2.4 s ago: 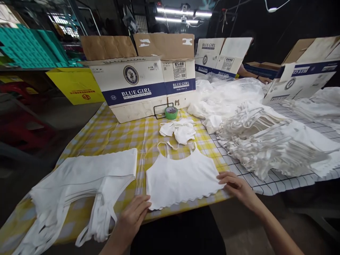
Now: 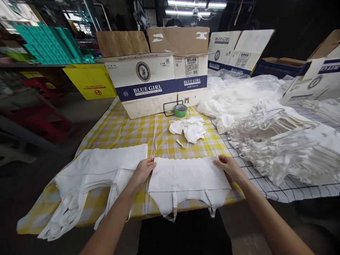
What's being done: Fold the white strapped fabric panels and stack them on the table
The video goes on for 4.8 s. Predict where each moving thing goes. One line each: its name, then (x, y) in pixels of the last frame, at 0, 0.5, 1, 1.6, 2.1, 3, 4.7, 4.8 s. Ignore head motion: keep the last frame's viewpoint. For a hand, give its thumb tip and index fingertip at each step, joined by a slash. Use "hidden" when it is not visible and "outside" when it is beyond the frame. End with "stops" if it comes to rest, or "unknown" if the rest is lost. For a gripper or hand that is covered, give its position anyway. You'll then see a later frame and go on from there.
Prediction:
white strapped camisole top: (189, 180) (152, 203) (40, 203) (103, 169) (106, 166) (100, 170) stops
white strapped camisole top: (194, 132) (194, 132) (194, 132) (194, 132) (194, 132) (194, 132) (187, 133) (188, 139)
left hand: (159, 162)/(160, 160) (86, 203)/(95, 192) outside (74, 158)/(74, 157) (81, 155)/(81, 155) (103, 166)/(101, 156) unknown
right hand: (215, 160)/(219, 165) (220, 187)/(223, 182) (125, 160)/(134, 166) (144, 151)/(146, 153) (145, 149)/(144, 148) (110, 228)/(103, 225) (189, 135)/(189, 138) (189, 132)/(190, 137)

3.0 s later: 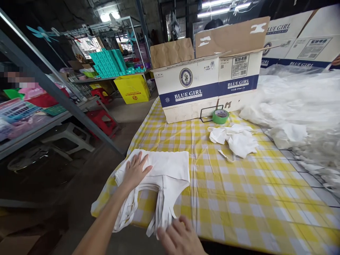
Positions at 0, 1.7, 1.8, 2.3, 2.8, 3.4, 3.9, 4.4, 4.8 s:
white strapped camisole top: (242, 143) (238, 143) (245, 151) (268, 183) (242, 172) (229, 173) (239, 186) (257, 203) (241, 197)
right hand: (167, 237)/(160, 231) (250, 147)/(248, 150) (262, 146)/(260, 152) outside (319, 154)/(312, 159) (276, 193)/(267, 192) (288, 202)/(288, 205) (312, 182)/(310, 187) (282, 188)/(277, 183)

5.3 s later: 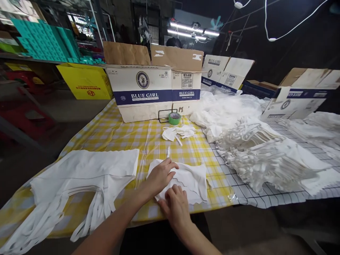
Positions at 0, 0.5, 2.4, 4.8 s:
white strapped camisole top: (182, 181) (182, 187) (186, 202) (208, 251)
left hand: (173, 172)/(179, 170) (193, 178)/(199, 179) (122, 159)/(121, 165) (122, 172)/(122, 173)
right hand: (163, 201)/(166, 200) (159, 209)/(162, 199) (233, 161)/(228, 153) (270, 164)/(266, 163)

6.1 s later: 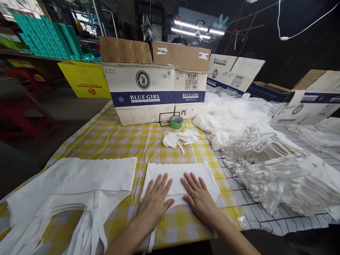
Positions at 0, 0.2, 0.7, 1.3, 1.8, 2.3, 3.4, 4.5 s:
white strapped camisole top: (180, 184) (180, 184) (180, 184) (180, 184) (179, 185) (182, 176) stops
left hand: (171, 198)/(173, 180) (156, 200)/(157, 180) (163, 206)/(162, 185) (156, 195)/(152, 183) (150, 168)/(147, 170) (156, 158)/(155, 149) (206, 203)/(204, 180) (190, 191)/(192, 175)
right hand: (186, 194)/(183, 178) (193, 196)/(188, 181) (202, 179)/(200, 166) (208, 176)/(204, 167) (206, 167)/(207, 169) (207, 157)/(208, 149) (199, 167)/(200, 156) (220, 254)/(224, 241)

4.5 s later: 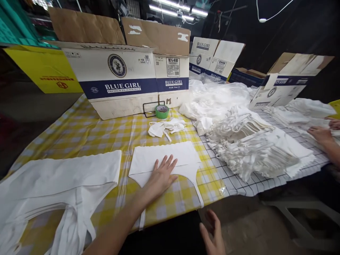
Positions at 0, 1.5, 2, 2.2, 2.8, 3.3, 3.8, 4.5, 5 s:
white strapped camisole top: (165, 161) (162, 177) (160, 170) (161, 166) (159, 164) (158, 162) (158, 163) (159, 164) (164, 165)
left hand: (176, 175)/(177, 160) (224, 209)/(228, 222) (203, 193)/(204, 197) (181, 172)/(183, 168) (180, 162)/(182, 163) (181, 161)/(183, 163) (180, 161)/(180, 165) (178, 174)/(183, 164) (151, 175)/(151, 160)
right hand: (203, 221)/(207, 211) (230, 209)/(222, 198) (216, 192)/(205, 185) (211, 179)/(203, 175) (191, 163)/(186, 162) (189, 162)/(183, 162) (185, 161)/(179, 161) (203, 179)/(196, 175) (205, 176)/(201, 168)

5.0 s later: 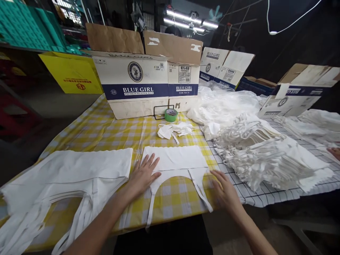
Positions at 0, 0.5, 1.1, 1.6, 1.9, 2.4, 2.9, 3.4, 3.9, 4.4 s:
white strapped camisole top: (176, 164) (176, 164) (174, 167) (170, 185) (169, 189) (170, 175) (169, 169) (171, 165) stops
left hand: (159, 173)/(160, 159) (149, 183)/(150, 166) (158, 198)/(161, 179) unknown
right hand: (212, 180)/(209, 172) (196, 168)/(194, 161) outside outside outside (161, 215)/(155, 236) (162, 205)/(163, 206) (169, 176)/(168, 181) (169, 168)/(165, 170) (166, 165)/(164, 169)

